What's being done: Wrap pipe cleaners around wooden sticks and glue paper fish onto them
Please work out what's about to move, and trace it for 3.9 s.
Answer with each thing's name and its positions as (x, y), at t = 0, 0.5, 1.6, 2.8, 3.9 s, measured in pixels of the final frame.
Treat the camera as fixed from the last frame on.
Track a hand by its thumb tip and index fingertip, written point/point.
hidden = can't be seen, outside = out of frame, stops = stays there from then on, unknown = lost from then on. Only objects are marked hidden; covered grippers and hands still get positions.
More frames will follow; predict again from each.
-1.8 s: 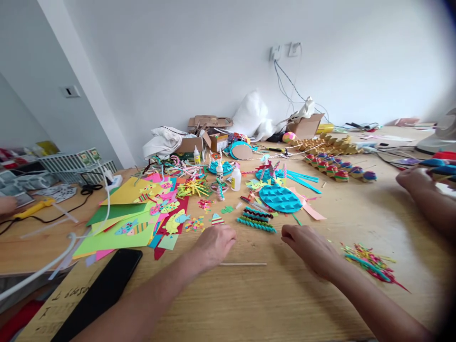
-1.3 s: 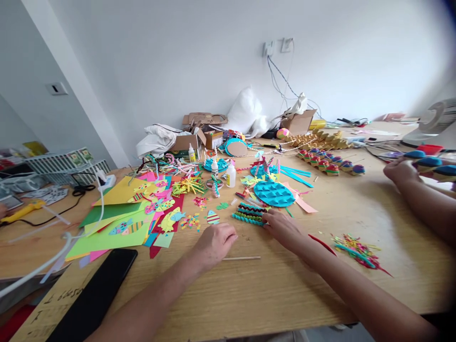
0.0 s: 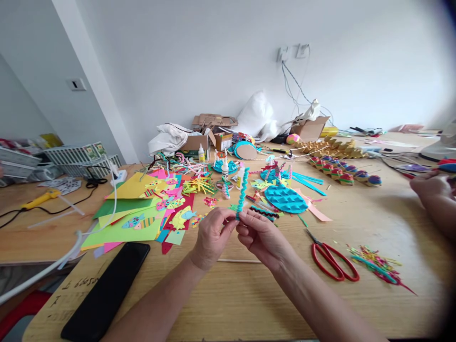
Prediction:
teal coiled spiral: (243, 193) (245, 196) (247, 200) (237, 211) (262, 216)
left hand: (235, 220)/(236, 218) (232, 218)/(232, 221) (238, 222)/(236, 223) (236, 229)/(234, 221) (234, 225)/(241, 221)
right hand: (240, 214)/(242, 218) (237, 218)/(240, 222) (240, 220)/(245, 224) (232, 226)/(237, 227) (284, 218)/(282, 222)

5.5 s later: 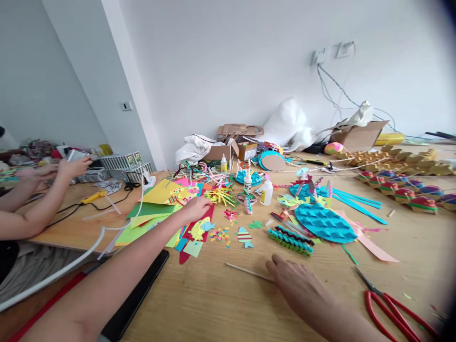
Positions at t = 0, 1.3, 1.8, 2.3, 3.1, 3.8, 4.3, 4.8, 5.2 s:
light blue strip: hidden hidden (254, 166) (270, 200) (270, 208) (255, 231) (248, 237) (240, 226) (232, 220)
left hand: (208, 208)/(213, 208) (190, 179)/(189, 179) (252, 194)/(254, 196) (254, 225)/(253, 232) (255, 236)/(254, 242) (243, 221)/(247, 224) (246, 225)/(244, 226) (238, 219)/(237, 222) (227, 212)/(225, 215)

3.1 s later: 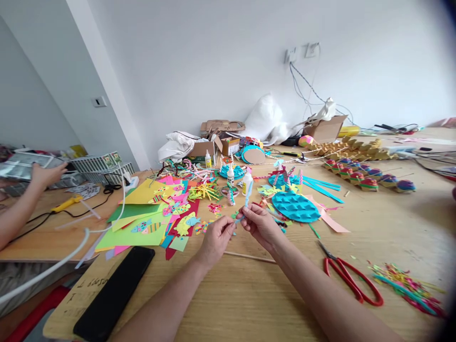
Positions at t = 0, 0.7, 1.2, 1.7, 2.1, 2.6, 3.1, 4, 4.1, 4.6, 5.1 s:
light blue strip: (247, 198) (234, 219) (228, 226) (221, 216) (213, 212) (211, 215) (213, 213) (217, 216) (216, 216) (222, 216) (222, 217)
left hand: (235, 225)/(234, 230) (223, 212)/(227, 215) (226, 215)/(224, 216) (218, 210)/(218, 213) (208, 205)/(207, 208) (206, 205)/(203, 207) (205, 204)/(201, 206) (217, 210)/(215, 214) (216, 210)/(214, 213) (228, 217)/(226, 221) (224, 216)/(224, 220)
right hand: (242, 210)/(244, 214) (233, 220)/(237, 230) (229, 231)/(233, 238) (228, 229)/(231, 235) (228, 227)/(229, 230) (231, 228)/(232, 236) (231, 224)/(233, 230) (227, 228)/(230, 238) (228, 228)/(230, 239) (228, 225)/(228, 230) (229, 225)/(231, 229)

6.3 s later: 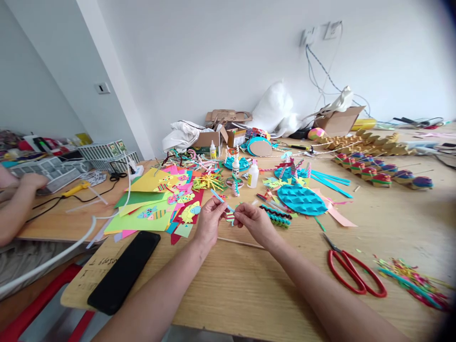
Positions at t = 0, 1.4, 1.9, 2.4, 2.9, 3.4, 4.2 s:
light blue strip: (224, 203) (219, 199) (217, 199) (214, 197) (215, 200) (214, 200) (219, 210)
left hand: (229, 203)/(225, 206) (228, 202)/(227, 206) (223, 199)/(223, 203) (231, 204)/(231, 205) (232, 207)/(231, 214) (230, 203)/(228, 208) (207, 188)/(209, 188)
right hand: (234, 214)/(236, 219) (234, 215)/(236, 219) (236, 214)/(237, 218) (237, 212)/(238, 217) (233, 215)/(237, 219) (238, 214)/(239, 221) (237, 230)/(236, 233)

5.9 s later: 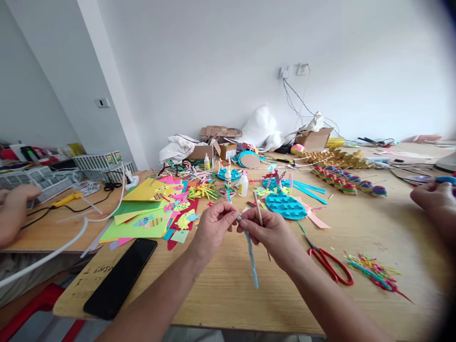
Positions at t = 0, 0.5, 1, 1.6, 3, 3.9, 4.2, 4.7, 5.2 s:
light blue strip: (251, 252) (245, 244) (230, 240) (229, 246) (224, 259) (236, 198) (228, 197) (239, 233) (240, 255)
thin wooden stick: (261, 225) (252, 218) (268, 229) (270, 229) (278, 232) (281, 243) (301, 232) (284, 228) (255, 221)
left hand: (241, 212)/(238, 218) (236, 215)/(234, 216) (235, 217)/(233, 217) (231, 216)/(235, 217) (230, 214)/(229, 213) (228, 216)/(226, 217) (225, 216)/(222, 216) (228, 217)/(224, 219) (226, 220)/(228, 222)
right hand: (238, 220)/(241, 226) (234, 218)/(236, 225) (244, 223)/(237, 225) (245, 223)/(237, 222) (236, 225)/(229, 222) (236, 223)/(235, 228) (244, 227)/(237, 220) (231, 222)/(232, 228) (231, 223)/(231, 225)

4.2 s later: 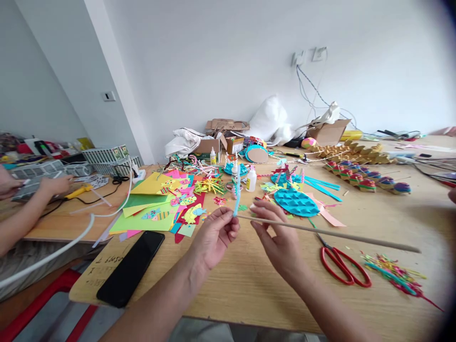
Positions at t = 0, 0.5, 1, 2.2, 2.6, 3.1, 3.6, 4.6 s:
light blue strip: (237, 192) (249, 230) (250, 253) (258, 247) (258, 247) (235, 222) (246, 231) (238, 217)
thin wooden stick: (321, 232) (300, 226) (266, 218) (281, 212) (280, 211) (259, 211) (326, 239) (290, 202)
left hand: (234, 212)/(231, 212) (237, 213)/(233, 215) (235, 216)/(237, 218) (242, 219)/(240, 227) (240, 218)/(244, 220) (229, 215)/(232, 220) (238, 229)/(238, 233) (233, 218)/(231, 220)
right hand: (254, 223)/(247, 216) (240, 218)/(241, 225) (241, 220)/(240, 222) (245, 218)/(246, 224) (244, 217)/(245, 223) (243, 226)/(242, 232) (251, 229)/(257, 236) (245, 222)/(250, 235)

